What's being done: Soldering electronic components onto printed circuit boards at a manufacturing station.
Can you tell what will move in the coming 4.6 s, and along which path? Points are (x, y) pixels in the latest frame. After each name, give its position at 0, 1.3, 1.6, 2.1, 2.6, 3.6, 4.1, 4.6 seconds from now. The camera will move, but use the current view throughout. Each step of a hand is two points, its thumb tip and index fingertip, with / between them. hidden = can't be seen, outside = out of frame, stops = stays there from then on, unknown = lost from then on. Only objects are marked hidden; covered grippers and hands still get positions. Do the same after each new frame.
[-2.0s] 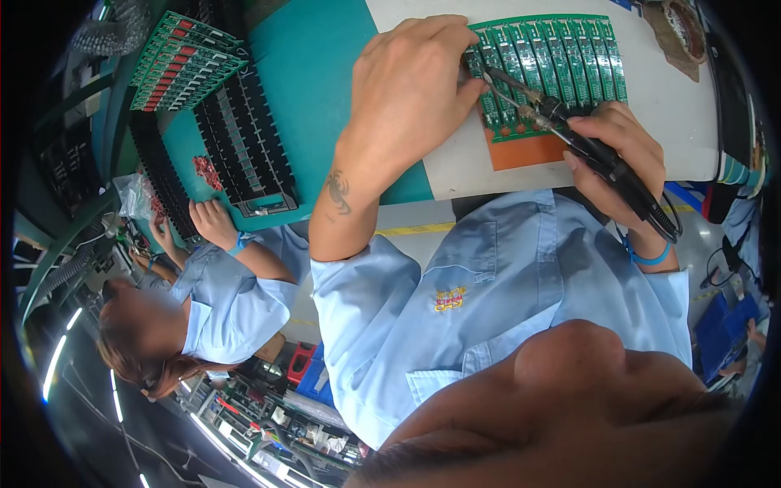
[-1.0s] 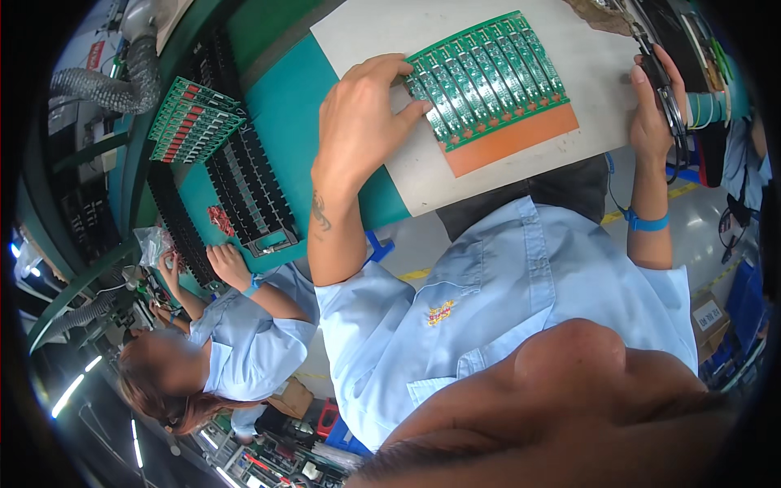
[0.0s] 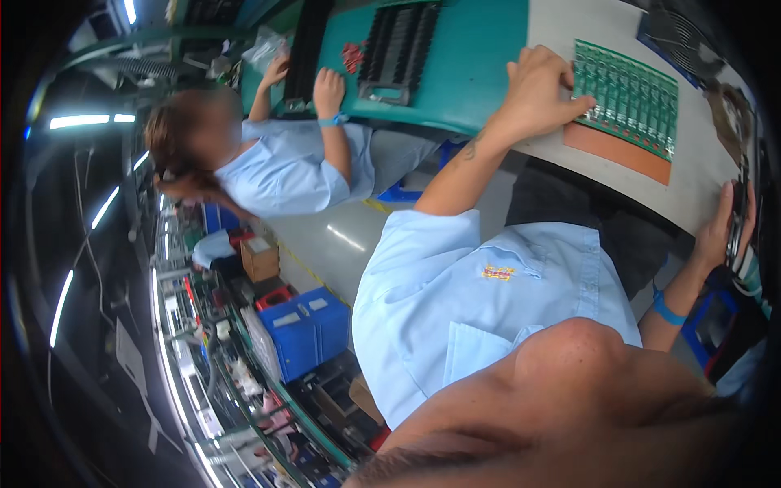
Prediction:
black soldering iron with feed tube: (740, 205) (737, 210) (729, 237) (681, 194) (713, 224) (682, 215) (662, 217) (658, 211)
green circuit board panel: (625, 98) (554, 77) (590, 83) (600, 81) (597, 82) (585, 86) stops
orange fixture plate with black strips: (617, 144) (617, 144) (687, 191) (687, 189) (688, 186) stops
left hand: (584, 106)/(563, 84) (504, 62)/(491, 56) (544, 40)/(538, 36) (605, 71)/(605, 44) (614, 137)/(631, 105) (606, 137)/(624, 112) (607, 130)/(621, 109) (607, 131)/(619, 112)
right hand: (727, 183)/(741, 179) (729, 192)/(745, 180) (721, 224)/(738, 210) (655, 188)/(680, 165) (700, 202)/(719, 186) (668, 215)/(685, 191) (646, 223)/(662, 199) (646, 221)/(658, 195)

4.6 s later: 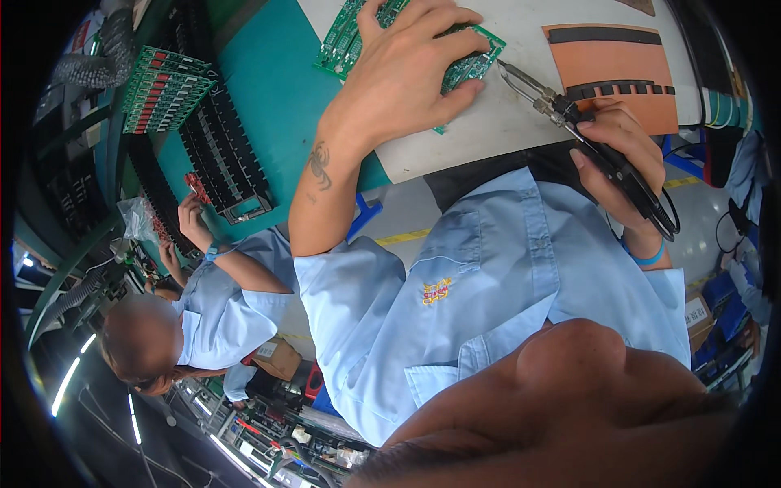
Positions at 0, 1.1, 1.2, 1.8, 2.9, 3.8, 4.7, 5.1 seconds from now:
black soldering iron with feed tube: (591, 139) (586, 136) (585, 136) (662, 88) (611, 103) (586, 139) (570, 145) (573, 149)
green circuit board panel: (411, 52) (409, 53) (408, 54) (408, 52) (410, 50) (437, 26) (447, 39) (450, 45)
left hand: (477, 84)/(477, 49) (477, 86)/(478, 49) (476, 86)/(477, 49) (471, 87)/(473, 48) (422, 68)/outside (416, 53)/outside (429, 65)/outside (433, 68)/outside
right hand: (581, 154)/(583, 124) (575, 149)/(574, 121) (575, 150)/(574, 120) (636, 89)/(654, 62) (602, 121)/(616, 87) (576, 164)/(581, 128) (566, 166)/(559, 135) (567, 169)/(562, 138)

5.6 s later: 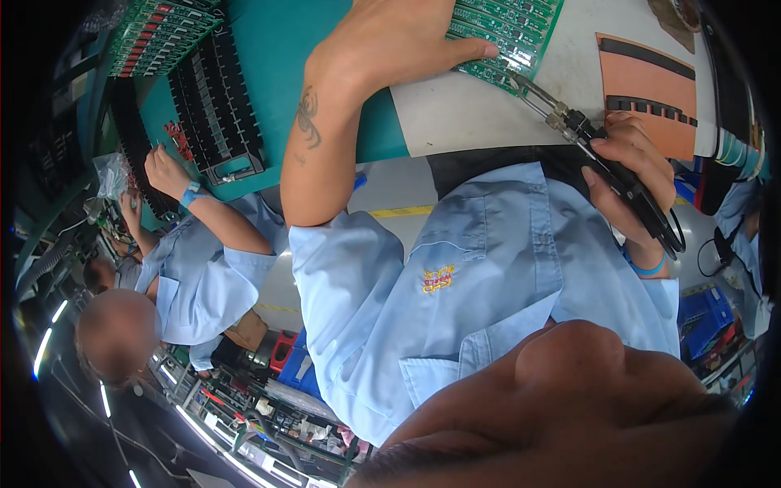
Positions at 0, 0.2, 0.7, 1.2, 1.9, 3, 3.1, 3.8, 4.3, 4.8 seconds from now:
black soldering iron with feed tube: (600, 154) (602, 154) (602, 154) (612, 147) (713, 100) (645, 89) (641, 86) (639, 147) (589, 150) (587, 145)
green circuit board panel: (497, 27) (497, 26) (499, 25) (495, 30) (481, 2) outside outside outside outside outside
right hand: (592, 171)/(595, 141) (593, 171)/(596, 143) (593, 172)/(596, 143) (599, 167)/(606, 136) (687, 73)/(707, 59) (618, 89)/(644, 65) (617, 88)/(641, 64) (611, 157)/(638, 134) (574, 158)/(583, 137) (570, 153)/(579, 133)

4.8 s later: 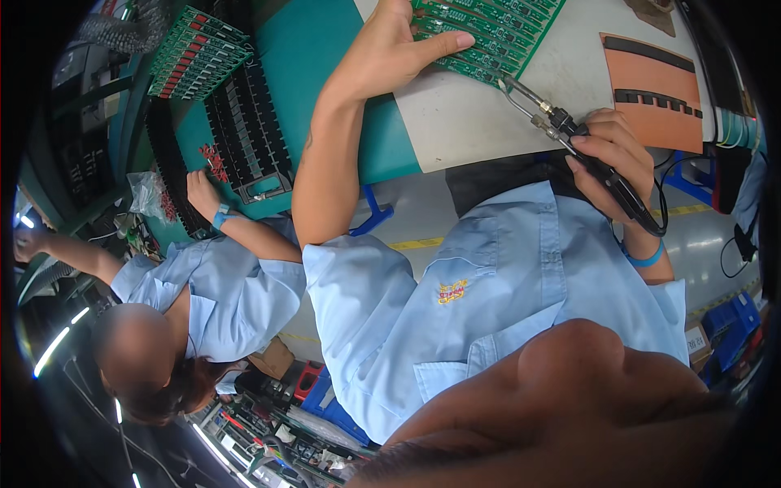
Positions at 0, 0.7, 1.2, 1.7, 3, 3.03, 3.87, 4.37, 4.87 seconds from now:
black soldering iron with feed tube: (586, 149) (587, 153) (707, 94) (648, 110) (622, 151) (622, 151) (615, 152) (602, 152) hidden
green circuit board panel: (484, 21) (489, 24) (483, 22) (477, 35) (478, 74) (478, 73) (475, 57) (478, 60) hidden
left hand: (469, 36)/outside (474, 38)/outside (471, 45)/outside (455, 34)/(434, 12) (482, 77)/(483, 3) (484, 80)/(488, 5) (467, 63)/outside (475, 74)/outside unknown
right hand: (573, 160)/(575, 137) (578, 165)/(577, 142) (679, 80)/(696, 60) (631, 122)/(647, 88) (611, 167)/(617, 135) (610, 167)/(616, 135) (606, 170)/(609, 137) (596, 172)/(594, 139) unknown

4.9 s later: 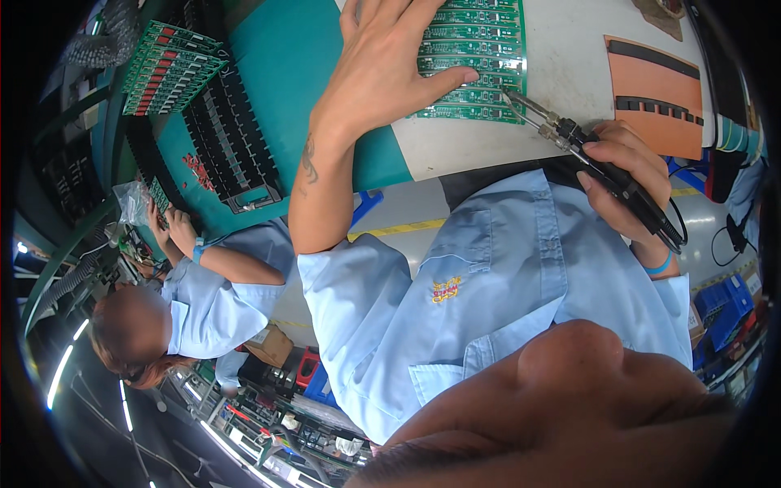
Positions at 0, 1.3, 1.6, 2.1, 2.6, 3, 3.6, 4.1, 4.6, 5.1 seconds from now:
black soldering iron with feed tube: hidden (598, 154) (596, 153) (616, 148) (709, 96) (612, 152) (601, 145) (623, 141) (635, 136) (604, 139)

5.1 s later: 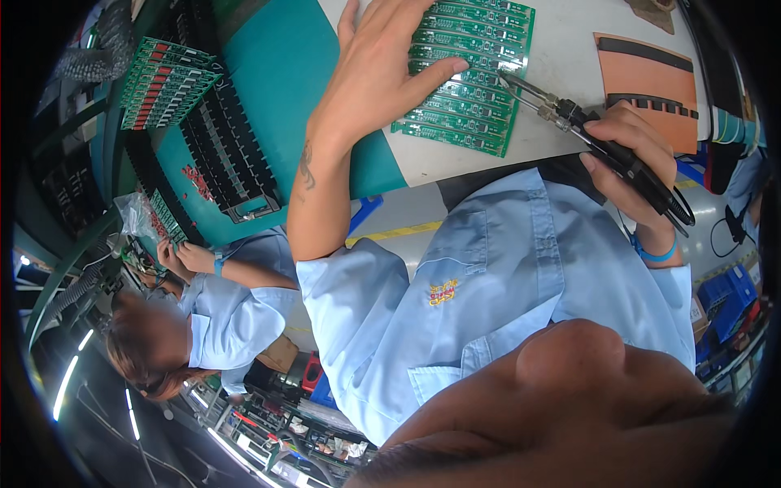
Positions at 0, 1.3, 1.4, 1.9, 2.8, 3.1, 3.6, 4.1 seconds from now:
black soldering iron with feed tube: (596, 135) (602, 129) (602, 129) (661, 105) (606, 128) (604, 125) (619, 129) (671, 118)
right hand: (591, 156)/(590, 124) (595, 150)/(594, 117) (594, 149)/(594, 116) (646, 109)/(660, 80) (597, 148)/(599, 117) (597, 145)/(597, 113) (610, 146)/(613, 112) (643, 115)/(662, 85)

